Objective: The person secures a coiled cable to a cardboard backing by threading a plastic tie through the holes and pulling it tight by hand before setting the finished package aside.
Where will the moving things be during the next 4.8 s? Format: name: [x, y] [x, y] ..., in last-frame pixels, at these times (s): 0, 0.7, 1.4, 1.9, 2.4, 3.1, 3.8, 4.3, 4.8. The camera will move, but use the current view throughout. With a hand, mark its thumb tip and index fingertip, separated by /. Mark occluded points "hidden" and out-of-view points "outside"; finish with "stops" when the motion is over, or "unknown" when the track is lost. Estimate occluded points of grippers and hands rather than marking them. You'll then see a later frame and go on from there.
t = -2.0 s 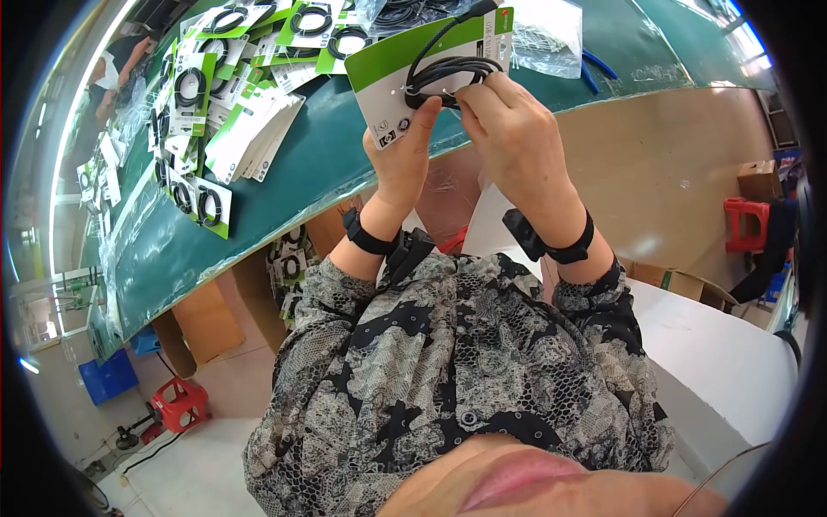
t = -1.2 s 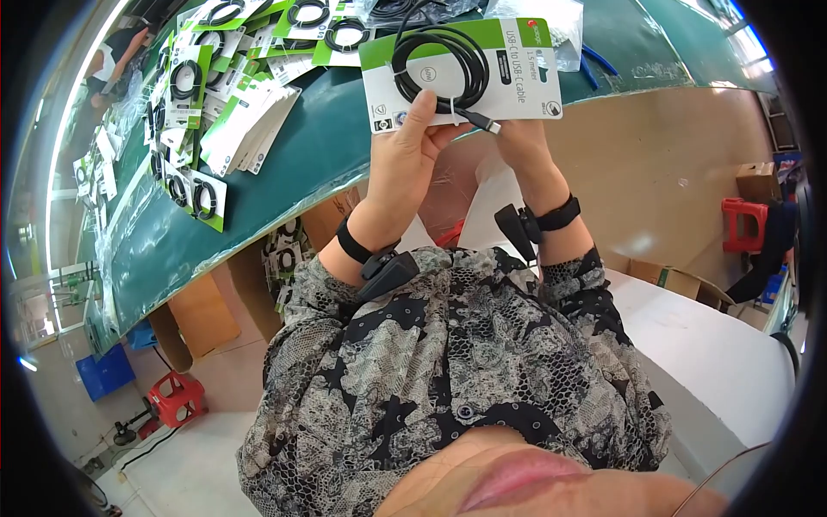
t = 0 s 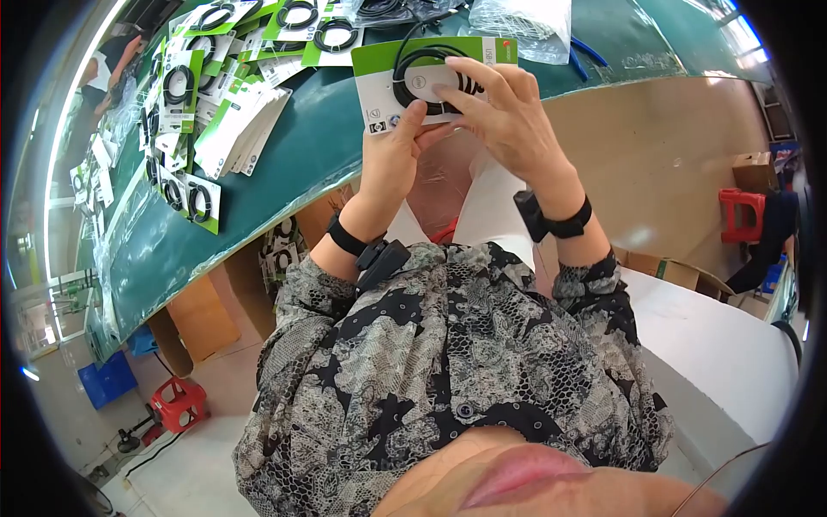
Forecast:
green and white cardboard backing card: [433, 83] [421, 92] [428, 105] [445, 123] [423, 99] [448, 137] [454, 105] [442, 105] [465, 137]
coiled black USB cable: [432, 80] [428, 87] [413, 104] [430, 118] [422, 97] [448, 140] [469, 109] [456, 111] [476, 143]
left hand: [417, 100]/[422, 84] [421, 118]/[426, 104] [416, 134]/[419, 117] [422, 147]/[430, 126] [394, 151]/[407, 120] [419, 104]/[438, 99] [433, 110]/[449, 99] [430, 113]/[439, 106] [454, 127]/[464, 117]
right hand: [471, 107]/[458, 89] [462, 123]/[444, 110] [458, 117]/[452, 106] [450, 131]/[449, 108] [489, 93]/[458, 104] [473, 104]/[475, 127] [451, 126]/[468, 120] [455, 142]/[458, 124] [477, 124]/[471, 120]

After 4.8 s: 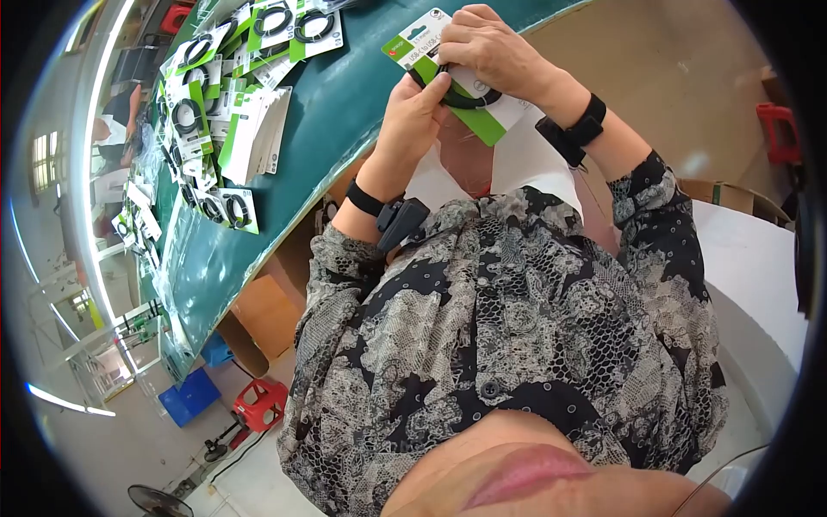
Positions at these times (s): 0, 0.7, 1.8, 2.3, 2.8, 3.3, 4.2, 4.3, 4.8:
green and white cardboard backing card: [455, 78] [440, 53] [450, 70] [461, 85] [461, 89] [450, 79] [431, 64] [432, 66] [416, 54]
coiled black USB cable: [468, 80] [451, 56] [455, 69] [476, 87] [476, 92] [467, 84] [448, 59] [452, 60] [428, 44]
white plastic zip tie: hidden hidden [457, 46] hidden hidden hidden [436, 36] [437, 38] [402, 30]
left hand: [440, 71]/[449, 59] [429, 64]/[432, 56] [431, 84]/[433, 74] [440, 93]/[444, 80] [441, 96]/[447, 84] [432, 85]/[435, 73] [421, 77]/[425, 65] [423, 79]/[427, 67] [401, 72]/[398, 57]
right hand: [460, 62]/[454, 60] [448, 86]/[451, 80] [475, 77]/[468, 58] [474, 67]/[450, 34] [465, 78]/[420, 71] [448, 64]/[425, 50] [461, 83]/[451, 78] [464, 81]/[454, 76] [542, 8]/outside

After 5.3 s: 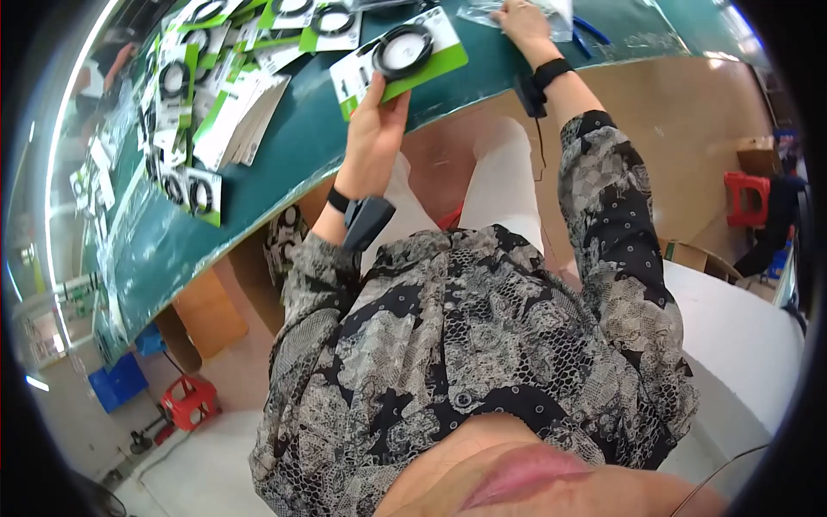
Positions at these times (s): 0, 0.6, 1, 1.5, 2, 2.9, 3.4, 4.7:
green and white cardboard backing card: [398, 62] [397, 49] [436, 21] [440, 18] [330, 60] [322, 71] [326, 73] [460, 40]
coiled black USB cable: [402, 52] [410, 40] [430, 13] [433, 15] hidden hidden hidden [473, 34]
white plastic zip tie: [413, 38] [389, 24] [389, 22] [390, 19] [391, 15] [384, 19] [390, 21] [449, 6]
white plastic zip tie: hidden [514, 29] [502, 65] [490, 77] [404, 79] [393, 101] [400, 97] [449, 91]
left hand: [372, 81]/[370, 71] [377, 64]/[370, 59] [395, 40]/[409, 43] [397, 41]/[416, 42] [370, 56]/[370, 55] [356, 64]/[362, 60] [364, 63]/[366, 60] [423, 57]/[428, 45]
right hand: [496, 14]/[505, 6] [509, 22]/[506, 21] [508, 57]/[498, 43] [496, 60]/[495, 51] [456, 86]/[443, 71] [440, 112]/[425, 96] [445, 108]/[434, 92] [483, 64]/[485, 44]

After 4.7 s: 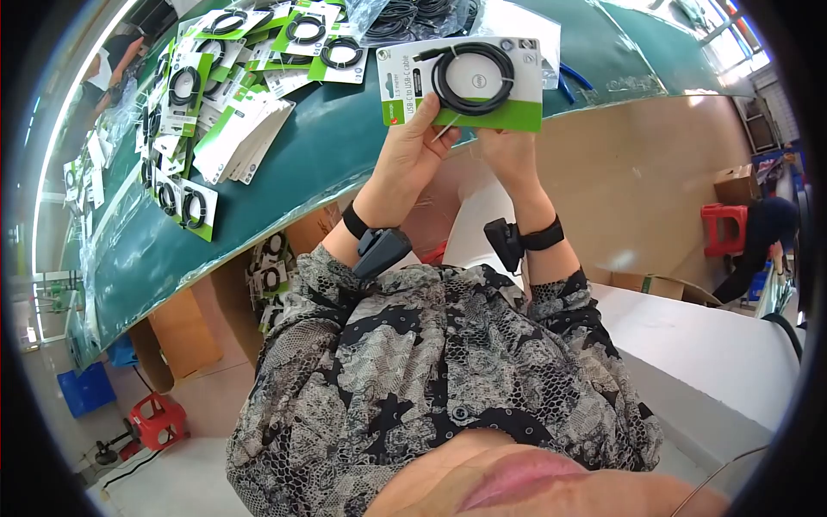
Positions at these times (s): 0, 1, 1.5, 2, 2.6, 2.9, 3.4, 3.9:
green and white cardboard backing card: [460, 84] [421, 84] [408, 92] [441, 129] [478, 191] [483, 201] [488, 213] [495, 225]
coiled black USB cable: [472, 79] [447, 77] [423, 86] [477, 124] hidden hidden hidden hidden
white plastic zip tie: [454, 52] [428, 54] [404, 64] [454, 72] [522, 117] [529, 130] [536, 135] [537, 144]
white plastic zip tie: [446, 129] [432, 100] [426, 95] [421, 89] [433, 120] [440, 127] [452, 138] [465, 149]
left hand: [427, 97]/[430, 87] [417, 111]/[414, 95] [401, 114]/[395, 100] [422, 130]/[411, 101] [440, 182]/[453, 147] [454, 198]/[471, 167] [462, 203]/[484, 170] [469, 217]/[494, 187]
right hand: [478, 106]/[482, 89] [438, 117]/[436, 103] [450, 138]/[429, 130] [457, 158]/[445, 154] [454, 191]/[454, 185] [450, 202]/[452, 173] [447, 210]/[446, 182] [448, 232]/[444, 223]

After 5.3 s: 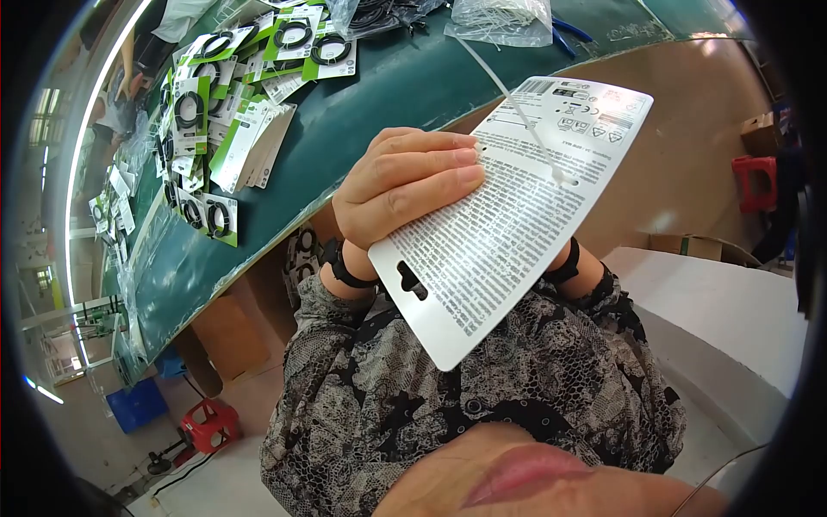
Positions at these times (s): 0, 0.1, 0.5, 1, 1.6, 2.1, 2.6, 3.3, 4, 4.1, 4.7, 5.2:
green and white cardboard backing card: [510, 207] [514, 212] [511, 208] [424, 72] [413, 75] [420, 88] [424, 89] [468, 150] [426, 101] [412, 79] [455, 89] [442, 85]
coiled black USB cable: hidden hidden hidden [457, 68] [441, 70] [452, 79] [457, 83] [462, 86] [468, 88] [445, 84] [467, 86] [462, 85]
white plastic zip tie: [519, 112] [526, 114] [520, 110] [441, 35] [423, 49] [419, 51] [422, 53] [419, 61] [437, 51] [425, 50] [442, 52] [452, 56]
white plastic zip tie: [478, 146] [482, 150] [482, 152] [465, 135] [446, 101] [446, 104] [450, 101] [450, 116] [449, 131] [440, 126] [470, 120] [460, 114]
left hand: [484, 223]/[477, 169] [486, 222]/[480, 177] [483, 218]/[480, 173] [423, 112]/[396, 83] [412, 114]/[370, 82] [416, 121]/[382, 96] [418, 124]/[391, 100] [450, 167]/[432, 131] [436, 136]/[425, 113] [395, 116]/[380, 90] [426, 114]/[423, 98] [409, 104]/[427, 93]
right hand: [463, 203]/[469, 168] [463, 211]/[463, 171] [462, 203]/[456, 160] [475, 143]/[481, 123] [474, 113]/[464, 99] [469, 107]/[463, 97] [471, 106]/[468, 96] [470, 143]/[476, 115] [476, 120]/[481, 104] [537, 109]/[545, 79] [467, 108]/[472, 75] [488, 102]/[488, 77]

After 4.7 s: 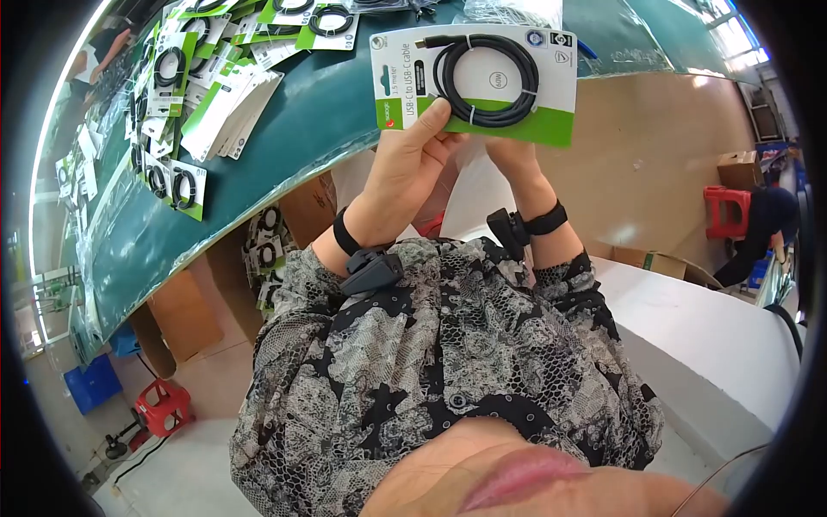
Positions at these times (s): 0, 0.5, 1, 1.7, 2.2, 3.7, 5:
green and white cardboard backing card: [473, 83] [456, 76] [458, 78] [466, 92] [465, 94] [444, 74] [422, 63]
coiled black USB cable: [486, 81] [478, 79] [479, 82] [486, 98] [475, 112] [458, 91] [434, 77]
white plastic zip tie: [468, 43] [474, 49] [475, 53] [488, 75] [496, 90] [482, 76] hidden
white plastic zip tie: [472, 115] [469, 108] [470, 114] [472, 121] [445, 117] hidden hidden
left hand: [439, 103]/[436, 85] [419, 89]/[438, 81] [435, 100]/[445, 84] [443, 101]/[453, 84] [432, 103]/[440, 84] [451, 108]/[441, 81] [436, 93]/[433, 74]
right hand: [471, 102]/[483, 71] [504, 102]/[513, 78] [476, 114]/[469, 98] [477, 49]/[474, 44] [492, 78]/[472, 68] [479, 91]/[490, 62] [463, 76]/[481, 43]

